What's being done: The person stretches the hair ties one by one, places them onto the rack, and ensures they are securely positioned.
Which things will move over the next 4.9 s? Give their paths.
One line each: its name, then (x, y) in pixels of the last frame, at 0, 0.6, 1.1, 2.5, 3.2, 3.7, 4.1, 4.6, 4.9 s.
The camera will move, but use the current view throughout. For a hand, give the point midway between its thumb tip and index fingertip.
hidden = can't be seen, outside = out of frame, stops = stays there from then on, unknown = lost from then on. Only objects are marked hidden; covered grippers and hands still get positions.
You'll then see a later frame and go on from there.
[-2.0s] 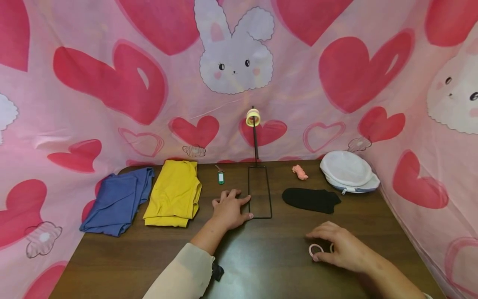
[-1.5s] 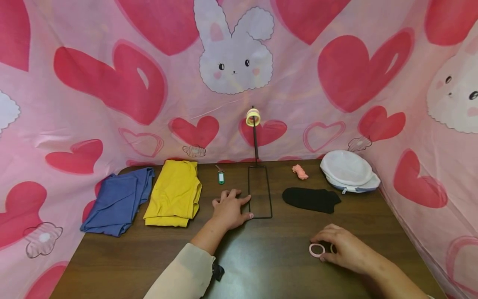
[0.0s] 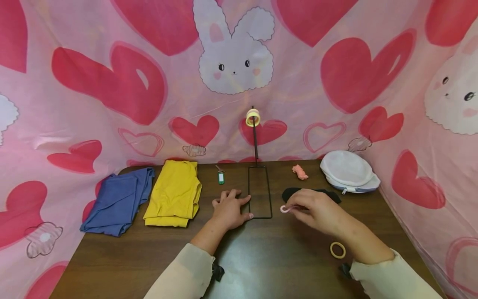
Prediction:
pink hair tie: (285, 208) (269, 182) (263, 164) (255, 125) stops
right hand: (289, 213) (273, 186) (269, 168) (259, 128) (264, 129) (270, 149) (277, 165) (291, 191) (298, 206)

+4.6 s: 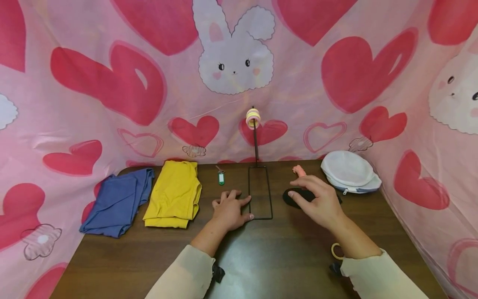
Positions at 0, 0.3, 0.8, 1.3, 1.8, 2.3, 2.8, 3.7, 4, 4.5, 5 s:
yellow hair tie: (338, 252) (338, 252) (338, 252) (338, 252) (338, 252) (335, 249) (319, 237) (288, 213) (280, 203) (268, 184) (260, 166)
right hand: (292, 192) (299, 207) (312, 226) (327, 245) (338, 253) (335, 251) (320, 239) (292, 215) (284, 206) (272, 185) (265, 167)

